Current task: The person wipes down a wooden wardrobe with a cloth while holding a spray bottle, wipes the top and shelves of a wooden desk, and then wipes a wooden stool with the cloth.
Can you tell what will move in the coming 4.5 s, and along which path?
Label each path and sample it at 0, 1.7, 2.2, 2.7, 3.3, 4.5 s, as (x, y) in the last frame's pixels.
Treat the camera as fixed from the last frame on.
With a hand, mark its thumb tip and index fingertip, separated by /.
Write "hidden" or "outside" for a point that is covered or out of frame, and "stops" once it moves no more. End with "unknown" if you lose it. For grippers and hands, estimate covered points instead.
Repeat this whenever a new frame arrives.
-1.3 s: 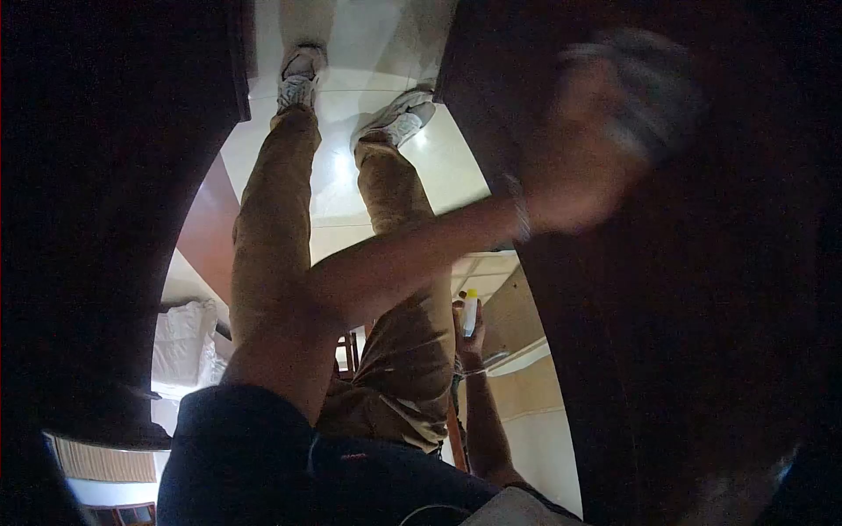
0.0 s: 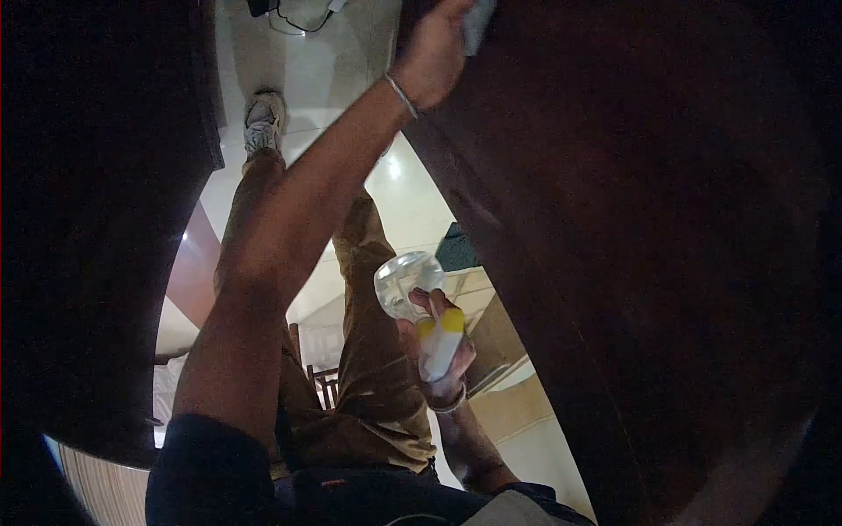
grey cleaning cloth: (479, 21) (416, 118) (433, 69) (453, 17) hidden hidden
clear spray bottle with yellow nozzle: (421, 305) (399, 302) (411, 315) (416, 312) (507, 439) (584, 458)
left hand: outside (432, 118)/(433, 120) (790, 126)/(763, 100) (479, 35)/(464, 28) unknown
right hand: (398, 324)/(432, 292) (386, 349)/(390, 325) (401, 353)/(405, 329) (403, 343)/(410, 322) (487, 446)/(511, 428) (585, 457)/(596, 453)

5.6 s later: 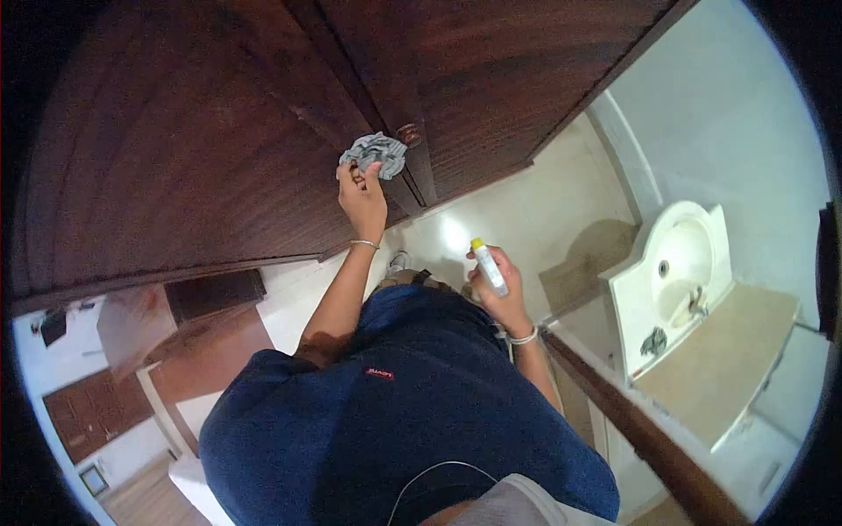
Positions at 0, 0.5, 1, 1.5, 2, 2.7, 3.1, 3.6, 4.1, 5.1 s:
grey cleaning cloth: (375, 155) (370, 154) (365, 162) (373, 161) (411, 160) (413, 140) (407, 149) (403, 71) (564, 4) (647, 22)
clear spray bottle with yellow nozzle: (488, 272) (544, 253) (520, 256) (521, 254) (513, 256) (518, 263) (560, 269) (639, 237) (658, 159) (688, 2)
left hand: (377, 165)/(357, 166) (376, 157)/(358, 158) (374, 166)/(358, 163) (377, 162)/(360, 158) (414, 158)/(409, 166) (414, 132)/(413, 128) (414, 145)/(409, 139) (417, 92)/(390, 73) (581, 15)/outside (651, 20)/(626, 15)
right hand: (477, 276)/(476, 253) (530, 258)/(527, 237) (511, 263)/(504, 245) (512, 263)/(506, 243) (503, 265)/(496, 248) (511, 270)/(506, 252) (550, 274)/(549, 254) (628, 230)/(632, 216) (650, 153)/(652, 141) (691, 5)/outside

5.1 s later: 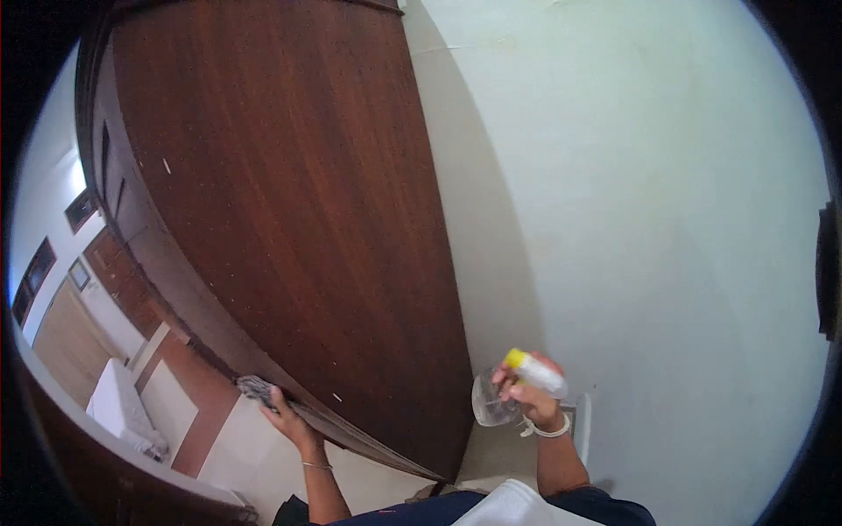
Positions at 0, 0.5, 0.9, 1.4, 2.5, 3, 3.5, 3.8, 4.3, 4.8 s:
grey cleaning cloth: (257, 391) (290, 426) (171, 344) (199, 124) (385, 134) (415, 239) (409, 51) (434, 171) (437, 157) (398, 26)
clear spray bottle with yellow nozzle: (513, 388) (549, 379) (557, 428) (577, 427) (563, 463) (547, 468) (553, 470) hidden hidden hidden
left hand: (269, 392)/(267, 383) (286, 427)/(283, 416) (207, 357)/(183, 331) (238, 111)/(189, 55) (372, 161)/(378, 121) (403, 244)/(415, 212) (406, 71)/(411, 52) (427, 164)/(435, 151) (431, 171)/(433, 143) (407, 54)/(406, 26)
right hand: (511, 393)/(506, 367) (546, 385)/(543, 368) (582, 435)/(563, 416) (567, 420)/(564, 413) (561, 465)/(561, 456) (547, 475)/(547, 463) (551, 478)/(553, 466) (546, 478)/(547, 469) (550, 470)/(555, 463) (537, 460)/(540, 452)

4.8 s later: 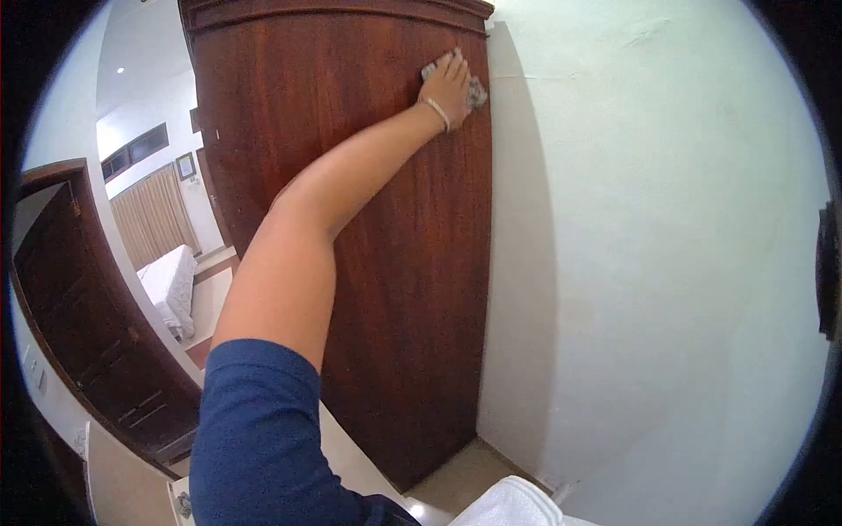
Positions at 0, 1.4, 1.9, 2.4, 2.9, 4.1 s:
grey cleaning cloth: (460, 84) hidden (445, 390) (520, 262) (503, 377) (440, 472)
left hand: (464, 115)/(470, 85) (440, 194)/(457, 168) (444, 371)/(462, 361) (514, 283)/(523, 272) (498, 382)/(504, 372) (438, 476)/(442, 470)
right hand: (455, 520)/(466, 516) outside outside outside outside outside

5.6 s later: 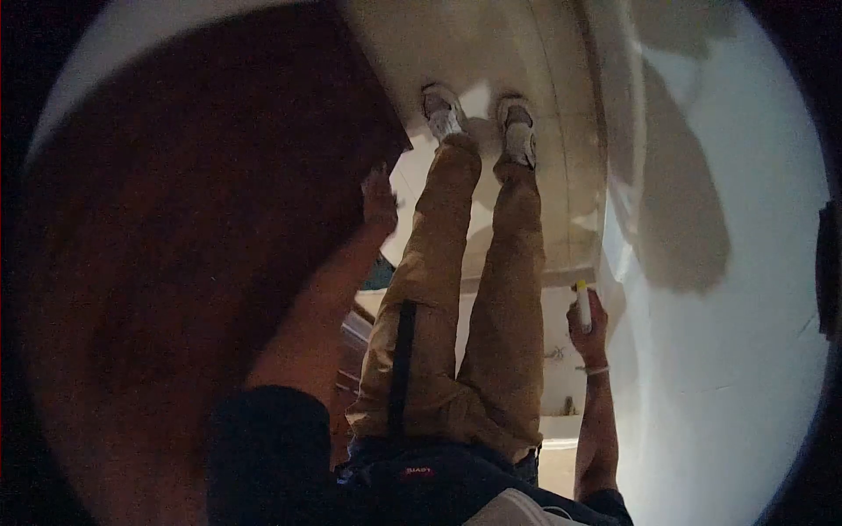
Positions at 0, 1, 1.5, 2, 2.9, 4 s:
grey cleaning cloth: (385, 184) (263, 167) (349, 217) (271, 290) hidden (393, 380)
clear spray bottle with yellow nozzle: (583, 308) (592, 301) (602, 294) (593, 239) (598, 212) (553, 145)
left hand: (390, 193)/(381, 169) (274, 187)/(251, 150) (357, 234)/(346, 208) (111, 439)/(78, 436) unknown
right hand: (574, 309)/(579, 289) (577, 306)/(593, 283) (591, 297)/(597, 284) (579, 242)/(586, 217) (588, 204)/(583, 186) (530, 150)/(522, 135)

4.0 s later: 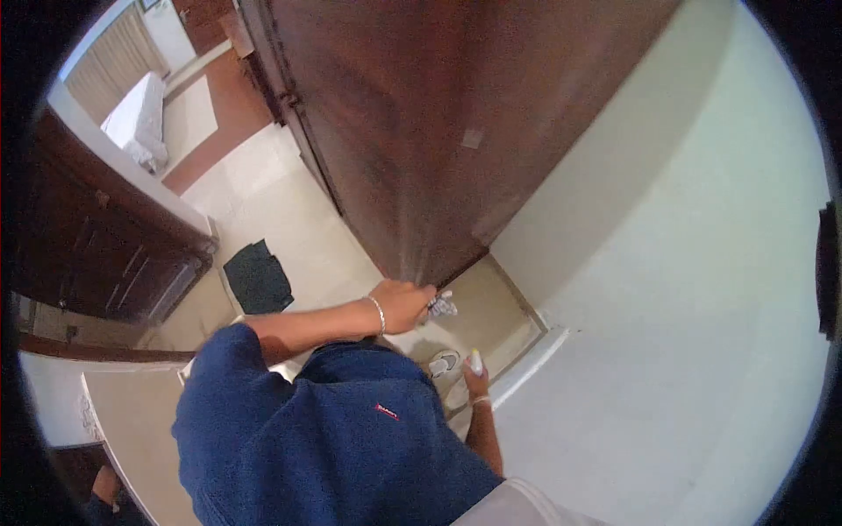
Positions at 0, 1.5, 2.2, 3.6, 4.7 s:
grey cleaning cloth: (439, 305) hidden (164, 155) (135, 175) (193, 67)
clear spray bottle with yellow nozzle: (468, 375) (217, 124) (212, 103) (137, 116) (149, 101)
brown woven tray: hidden hidden (110, 167) (111, 196) (249, 31)
left hand: (418, 313)/(416, 302) (217, 274)/(219, 277) (162, 155)/(164, 159) (126, 181)/(131, 189) (191, 70)/(197, 64)
right hand: (459, 365)/(462, 359) (205, 127)/(213, 122) (206, 106)/(211, 103) (137, 119)/(136, 124) (149, 99)/(150, 103)

